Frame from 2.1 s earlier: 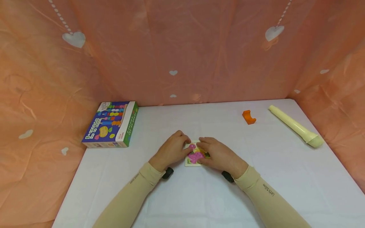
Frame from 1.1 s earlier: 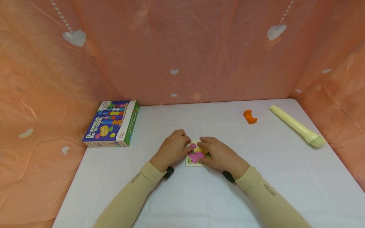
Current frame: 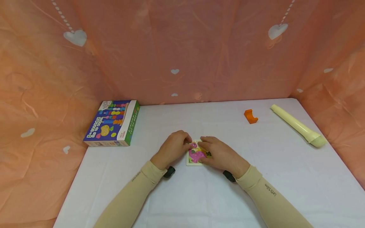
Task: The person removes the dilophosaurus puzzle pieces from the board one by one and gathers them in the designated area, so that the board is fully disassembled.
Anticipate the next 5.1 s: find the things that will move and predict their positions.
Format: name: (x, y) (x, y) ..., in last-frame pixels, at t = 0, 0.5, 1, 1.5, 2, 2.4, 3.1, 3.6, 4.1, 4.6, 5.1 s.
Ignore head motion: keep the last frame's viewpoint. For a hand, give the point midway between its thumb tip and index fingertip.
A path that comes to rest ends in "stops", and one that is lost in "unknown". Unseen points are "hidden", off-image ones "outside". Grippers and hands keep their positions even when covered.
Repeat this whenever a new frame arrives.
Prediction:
pink dinosaur head puzzle piece: (194, 145) (194, 145) (194, 145) (194, 145) (160, 137) (155, 137) stops
left hand: (191, 145) (190, 144) (191, 146) (192, 143) (157, 134) (151, 134) (151, 134) (182, 142) (194, 147) stops

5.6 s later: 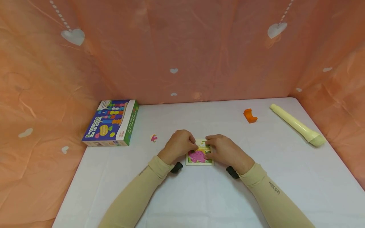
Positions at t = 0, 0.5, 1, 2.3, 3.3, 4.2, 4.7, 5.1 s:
pale cream puzzle piece with pink tip: (200, 144) (199, 144) (199, 143) (193, 138) (165, 133) stops
left hand: (194, 147) (194, 147) (194, 144) (185, 137) (158, 132) (194, 143) (201, 147) (202, 147)

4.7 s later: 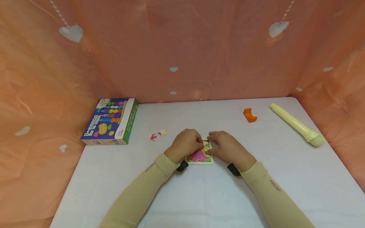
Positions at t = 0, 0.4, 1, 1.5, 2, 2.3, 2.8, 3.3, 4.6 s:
cream and green corner puzzle piece: (206, 143) (206, 143) (206, 143) (204, 140) (175, 130) stops
left hand: (201, 146) (201, 146) (201, 145) (197, 142) (171, 132) (170, 132) (168, 128) (183, 144) (190, 152)
right hand: (205, 146) (206, 145) (206, 145) (205, 145) (206, 146) (206, 145) (206, 145) (200, 151) (198, 155)

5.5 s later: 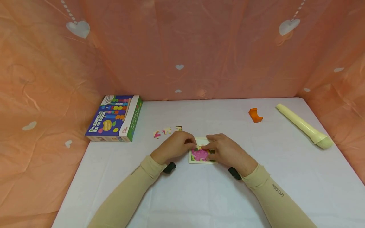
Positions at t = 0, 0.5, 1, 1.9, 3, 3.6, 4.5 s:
pink and green dinosaur neck puzzle piece: (196, 149) (196, 148) (178, 145) (159, 145) stops
left hand: (194, 147) (194, 146) (175, 142) (156, 142) (202, 149) (202, 149) (201, 143)

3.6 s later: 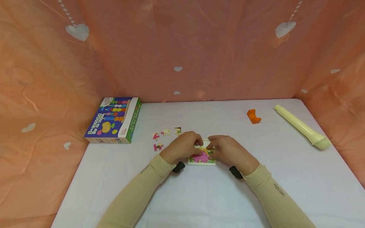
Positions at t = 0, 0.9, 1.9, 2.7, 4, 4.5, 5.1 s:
pink and yellow puzzle piece: (203, 151) (202, 151) (181, 145) (166, 144) stops
left hand: (201, 151) (200, 144) (180, 139) (164, 138) (173, 138) (203, 148) (207, 152)

